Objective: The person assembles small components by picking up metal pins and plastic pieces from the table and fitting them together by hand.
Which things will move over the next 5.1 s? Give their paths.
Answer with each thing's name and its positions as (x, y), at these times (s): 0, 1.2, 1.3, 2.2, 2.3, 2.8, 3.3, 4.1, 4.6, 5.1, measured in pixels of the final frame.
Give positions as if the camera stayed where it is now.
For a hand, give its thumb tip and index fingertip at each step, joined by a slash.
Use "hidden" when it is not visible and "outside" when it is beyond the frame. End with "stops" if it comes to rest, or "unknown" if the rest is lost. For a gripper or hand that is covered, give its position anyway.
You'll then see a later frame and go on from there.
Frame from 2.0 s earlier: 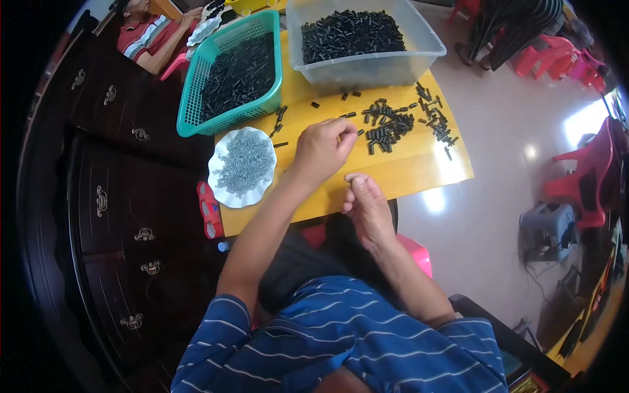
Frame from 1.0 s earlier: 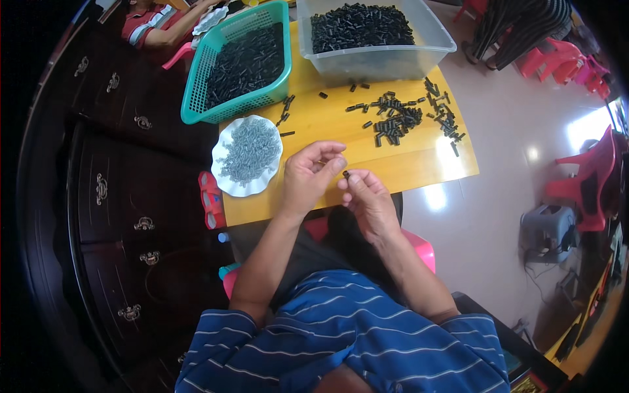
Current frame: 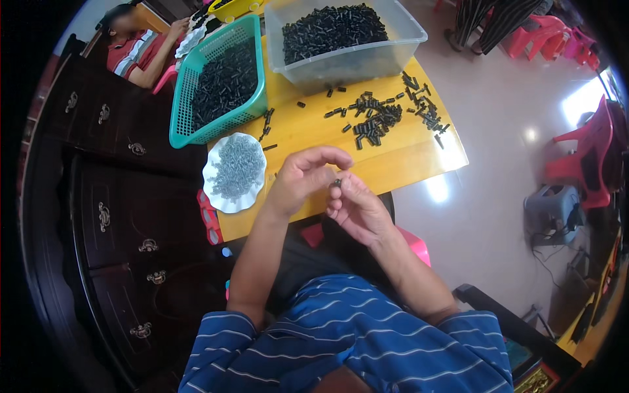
black plastic sleeve: (337, 183) (328, 186) (327, 187) (321, 192) (321, 193) (318, 200) (322, 190) (327, 194) (326, 195) (320, 202)
left hand: (334, 170)/(344, 159) (359, 109)/(359, 104) (358, 108)/(358, 102) (309, 188)/(312, 178) (310, 189)/(313, 182) (311, 200)/(316, 190) (322, 199)/(317, 174) (326, 198)/(323, 180) (327, 203)/(323, 183) (320, 207)/(319, 190)

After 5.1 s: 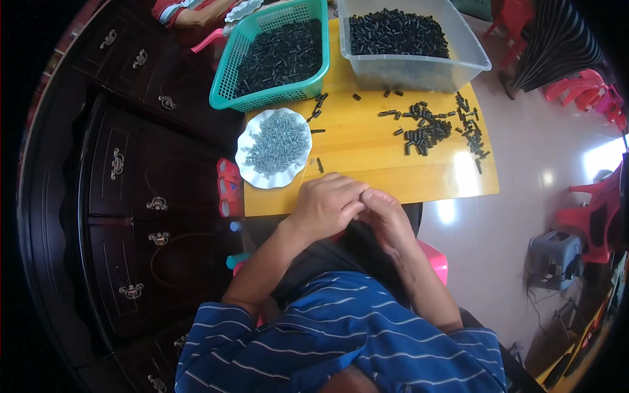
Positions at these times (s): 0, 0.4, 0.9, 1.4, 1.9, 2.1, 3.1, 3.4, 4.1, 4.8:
left hand: (359, 201)/(363, 185) (360, 208)/(363, 186) (282, 90)/(279, 72) (311, 170)/(311, 161) (301, 166)/(301, 159) (305, 164)/(304, 157) (357, 192)/(355, 187) (358, 191)/(357, 184) (366, 182)/(360, 181) (381, 179)/(377, 180)
right hand: (368, 190)/(353, 194) (365, 191)/(350, 196) (344, 210)/(335, 208) (343, 212)/(336, 208) (344, 211)/(336, 208) (343, 211)/(335, 208) (364, 189)/(350, 189) (367, 189)/(358, 192) (373, 186)/(371, 189) (464, 133)/(466, 133)

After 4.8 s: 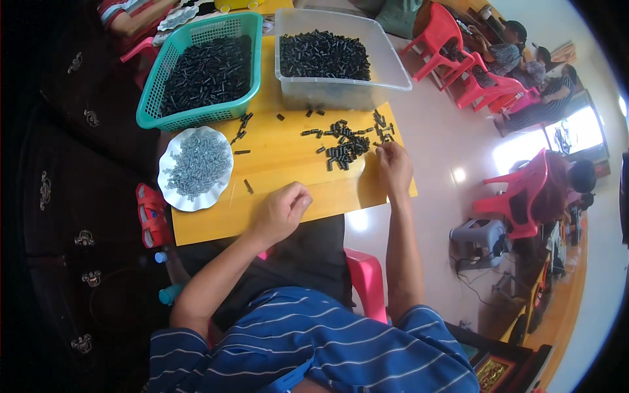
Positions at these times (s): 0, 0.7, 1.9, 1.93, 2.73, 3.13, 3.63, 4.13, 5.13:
left hand: (307, 195)/(303, 197) (309, 197)/(305, 197) (308, 197)/(305, 198) (308, 197)/(304, 198) (301, 195)/(298, 197) (304, 190)/(302, 191) (295, 175)/(295, 176) (301, 175)/(300, 175) (312, 174)/(313, 169)
right hand: (381, 147)/(383, 146) (358, 137)/(359, 133) (378, 144)/(377, 142) (379, 144)/(378, 142) (379, 145)/(381, 147) (361, 163)/(357, 158) (315, 175)/(312, 173) (315, 181)/(311, 178) (295, 222)/(294, 228)

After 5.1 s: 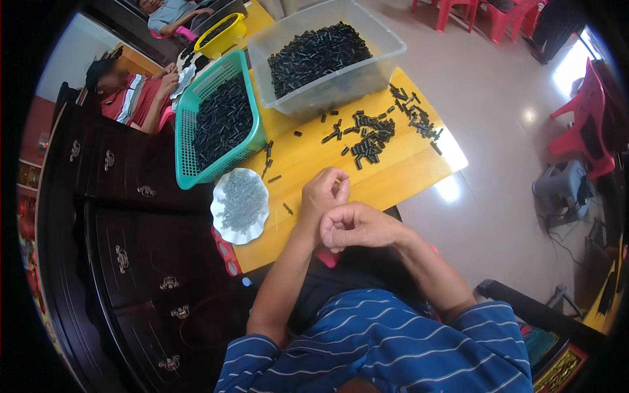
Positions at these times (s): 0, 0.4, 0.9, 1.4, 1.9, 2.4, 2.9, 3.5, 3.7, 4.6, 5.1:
left hand: (345, 178)/(344, 172) (354, 172)/(357, 165) (329, 181)/(330, 173) (330, 203)/(330, 196) (315, 194)/(314, 188) (322, 197)/(317, 185) (325, 195)/(320, 190) (312, 198)/(313, 192) (314, 199)/(314, 194) (316, 198)/(315, 183) (328, 200)/(322, 174)
right hand: (326, 236)/(329, 241) (325, 234)/(327, 237) (331, 204)/(331, 205) (335, 199)/(333, 202) (337, 196)/(330, 198) (340, 189)/(332, 191) (342, 187)/(333, 187) (335, 194)/(330, 196) stops

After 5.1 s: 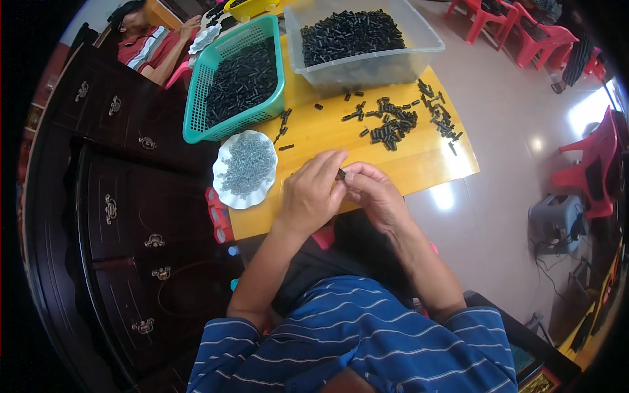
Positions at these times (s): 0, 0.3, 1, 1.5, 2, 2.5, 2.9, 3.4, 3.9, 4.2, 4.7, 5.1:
left hand: (341, 177)/(342, 149) (347, 184)/(347, 160) (347, 183)/(347, 157) (348, 183)/(348, 161) (291, 128)/(289, 118) (344, 139)/(345, 130) (363, 135)/(360, 128) (358, 157)/(361, 152) (371, 127)/(374, 118) (367, 125)/(370, 120) (341, 135)/(342, 136) (327, 160)/(331, 155)
right hand: (349, 172)/(344, 172) (355, 168)/(342, 176) (355, 167)/(342, 174) (354, 167)/(344, 173) (339, 182)/(329, 187) (334, 189)/(330, 189) (340, 180)/(337, 181) (367, 157)/(368, 149) (382, 151)/(380, 148) (361, 155)/(359, 152) (358, 159)/(353, 151) (362, 161)/(359, 155)

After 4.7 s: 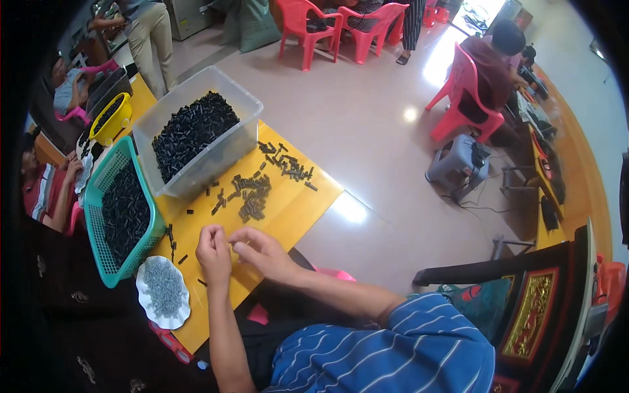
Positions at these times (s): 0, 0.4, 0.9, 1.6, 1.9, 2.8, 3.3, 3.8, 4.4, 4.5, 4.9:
black plastic sleeve: hidden (237, 249) (226, 266) (236, 298) (239, 288) (235, 276) (233, 269) stops
thin black plastic pin: hidden hidden hidden hidden hidden hidden (217, 243) (226, 274) stops
short black plastic sleeve: hidden hidden hidden hidden hidden hidden (217, 238) (217, 238) (195, 267) (191, 271) (191, 271)
left hand: (215, 230)/(217, 230) (215, 258)/(215, 252) (216, 269)/(216, 263) (231, 246)/(228, 240) (254, 220)/(252, 213) (259, 208)/(255, 208) (216, 246)/(212, 242) (222, 278)/(219, 274) stops
right hand: (235, 245)/(229, 240) (239, 245)/(234, 241) (230, 260)/(224, 262) (235, 286)/(232, 296) (239, 275)/(232, 285) (237, 265)/(229, 272) (237, 260)/(230, 264) (232, 264)/(230, 265) stops

